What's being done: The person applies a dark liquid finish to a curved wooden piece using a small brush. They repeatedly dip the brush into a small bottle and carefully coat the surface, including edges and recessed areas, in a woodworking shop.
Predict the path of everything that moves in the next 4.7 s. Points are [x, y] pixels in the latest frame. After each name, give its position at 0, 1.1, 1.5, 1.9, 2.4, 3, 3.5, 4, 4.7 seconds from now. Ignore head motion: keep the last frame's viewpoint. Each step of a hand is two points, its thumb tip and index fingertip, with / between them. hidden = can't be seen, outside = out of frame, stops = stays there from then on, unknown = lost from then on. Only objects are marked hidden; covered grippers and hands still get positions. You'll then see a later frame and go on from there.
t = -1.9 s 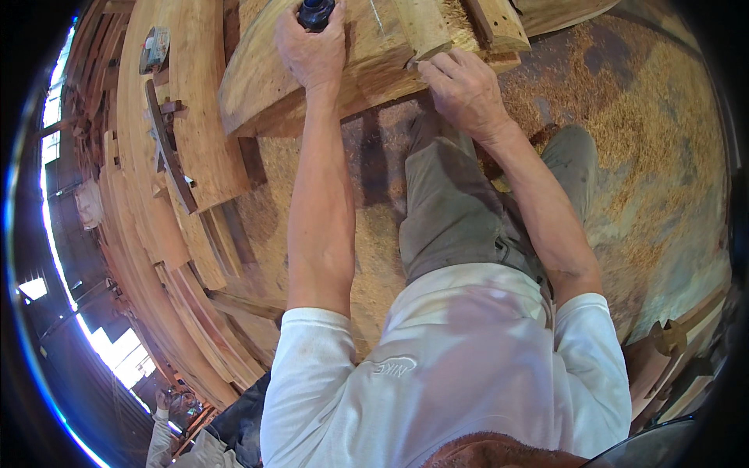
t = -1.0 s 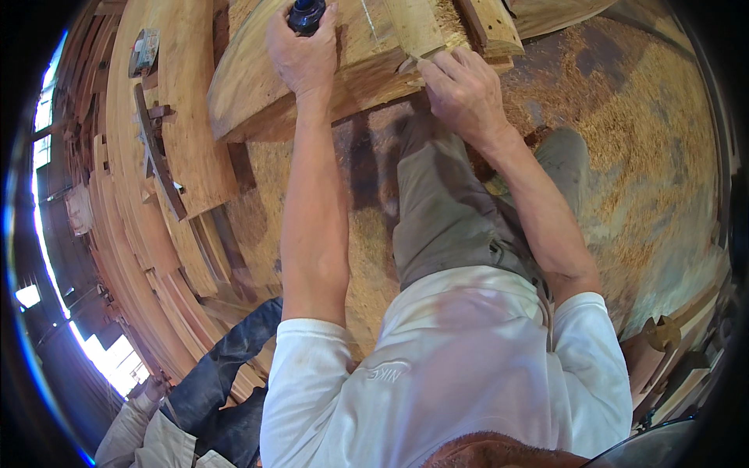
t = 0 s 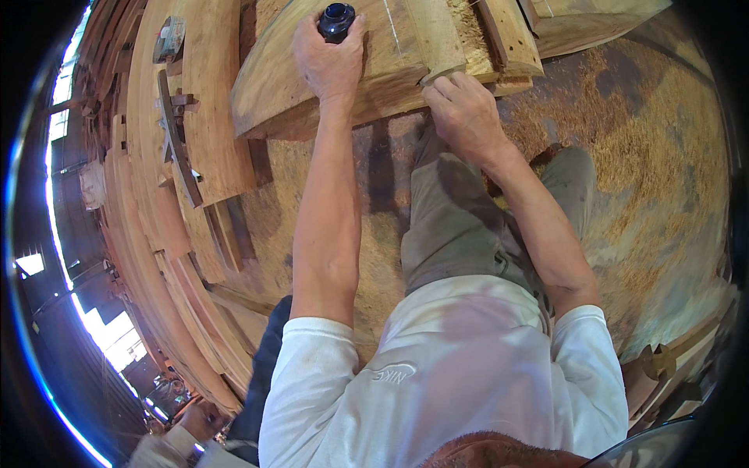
small dark blue glass bottle: [335, 22] [341, 30] [346, 33] [340, 37] [327, 51] [323, 70] [327, 62] [331, 59] [332, 52]
thin flat brush stick: [423, 81] [420, 33] [398, 23] [366, 25] [473, 22] outside outside outside outside
left hand: [361, 19]/[321, 17] [363, 33]/[328, 17] [369, 36]/[336, 20] [364, 39]/[330, 24] [346, 47]/[322, 40] [347, 69]/[306, 54] [350, 64]/[311, 46] [357, 59]/[317, 42] [357, 50]/[318, 37]
right hand: [437, 104]/[436, 101] [431, 40]/[427, 33] [407, 24]/[407, 25] [368, 25]/[368, 23] [464, 19]/[461, 16] outside outside outside outside

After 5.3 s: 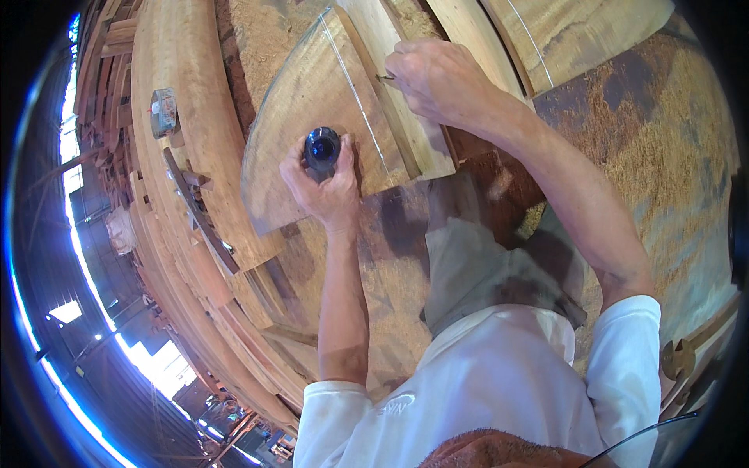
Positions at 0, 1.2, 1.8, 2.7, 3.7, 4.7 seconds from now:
small dark blue glass bottle: [322, 151] [314, 137] [310, 136] [434, 233] [323, 129] [329, 127]
thin flat brush stick: [387, 77] hidden hidden [554, 239] [386, 1] [390, 10]
left hand: [342, 141]/[304, 140] [342, 127]/[300, 128] [338, 124]/[298, 127] [450, 230]/[420, 217] [348, 120]/[315, 117] [355, 119]/[319, 114]
right hand: [407, 78]/[409, 79] [440, 168]/[445, 166] [447, 196]/[448, 192] [566, 224]/[555, 211] outside [391, 8]/[388, 7]

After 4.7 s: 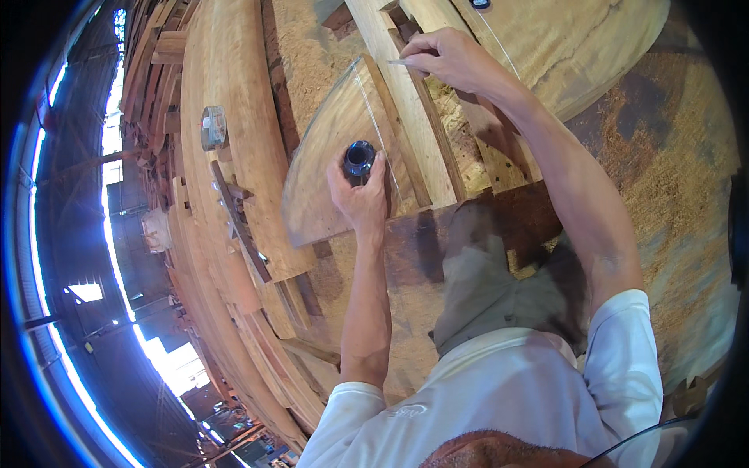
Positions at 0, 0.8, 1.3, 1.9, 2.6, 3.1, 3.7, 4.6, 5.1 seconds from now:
small dark blue glass bottle: [358, 160] [366, 156] [366, 159] [362, 159] [362, 161] [366, 163] [362, 163] [372, 163] [375, 163]
thin flat brush stick: [406, 62] [393, 152] [396, 149] [399, 145] [389, 159] [394, 154] [401, 147] [369, 166] [376, 166]
left hand: [379, 154]/[350, 149] [392, 154]/[354, 144] [388, 155]/[353, 146] [384, 154]/[347, 150] [382, 159]/[346, 153] [389, 159]/[354, 154] [384, 157]/[346, 154] [397, 159]/[357, 155] [390, 159]/[364, 156]
right hand: [406, 61]/[405, 59] [396, 156]/[395, 149] [383, 166]/[381, 160] [414, 141]/[409, 141] [401, 160]/[393, 156] [387, 167]/[386, 165] [420, 143]/[410, 139] [396, 180]/[393, 175] [386, 176]/[384, 172]

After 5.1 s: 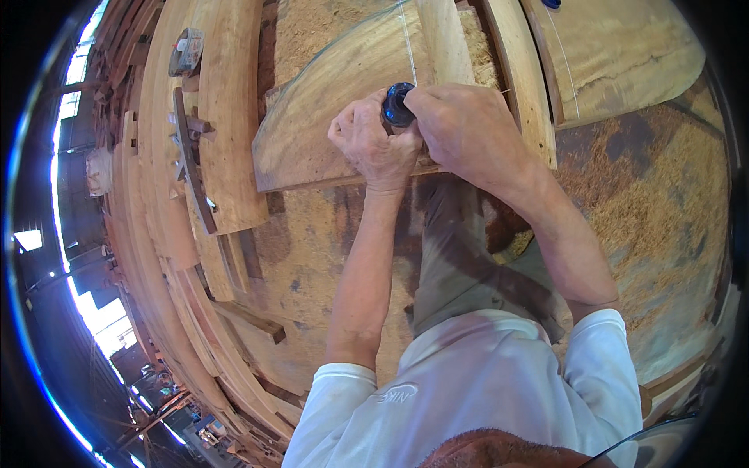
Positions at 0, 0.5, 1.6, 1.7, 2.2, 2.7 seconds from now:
small dark blue glass bottle: [399, 105] [400, 105] [385, 99] [383, 98] [397, 94] [397, 94]
thin flat brush stick: [422, 102] [429, 105] [484, 81] [484, 83] [480, 107] [484, 95]
left hand: [414, 106]/[389, 94] [424, 107]/[388, 94] [408, 103]/[365, 92] [408, 103]/[364, 89] [483, 157]/[441, 105] [436, 145]/[389, 111]
right hand: [425, 117]/[424, 112] [439, 109]/[439, 104] [507, 86]/[495, 75] [507, 87]/[495, 80] [501, 110]/[489, 100] [508, 101]/[496, 95]

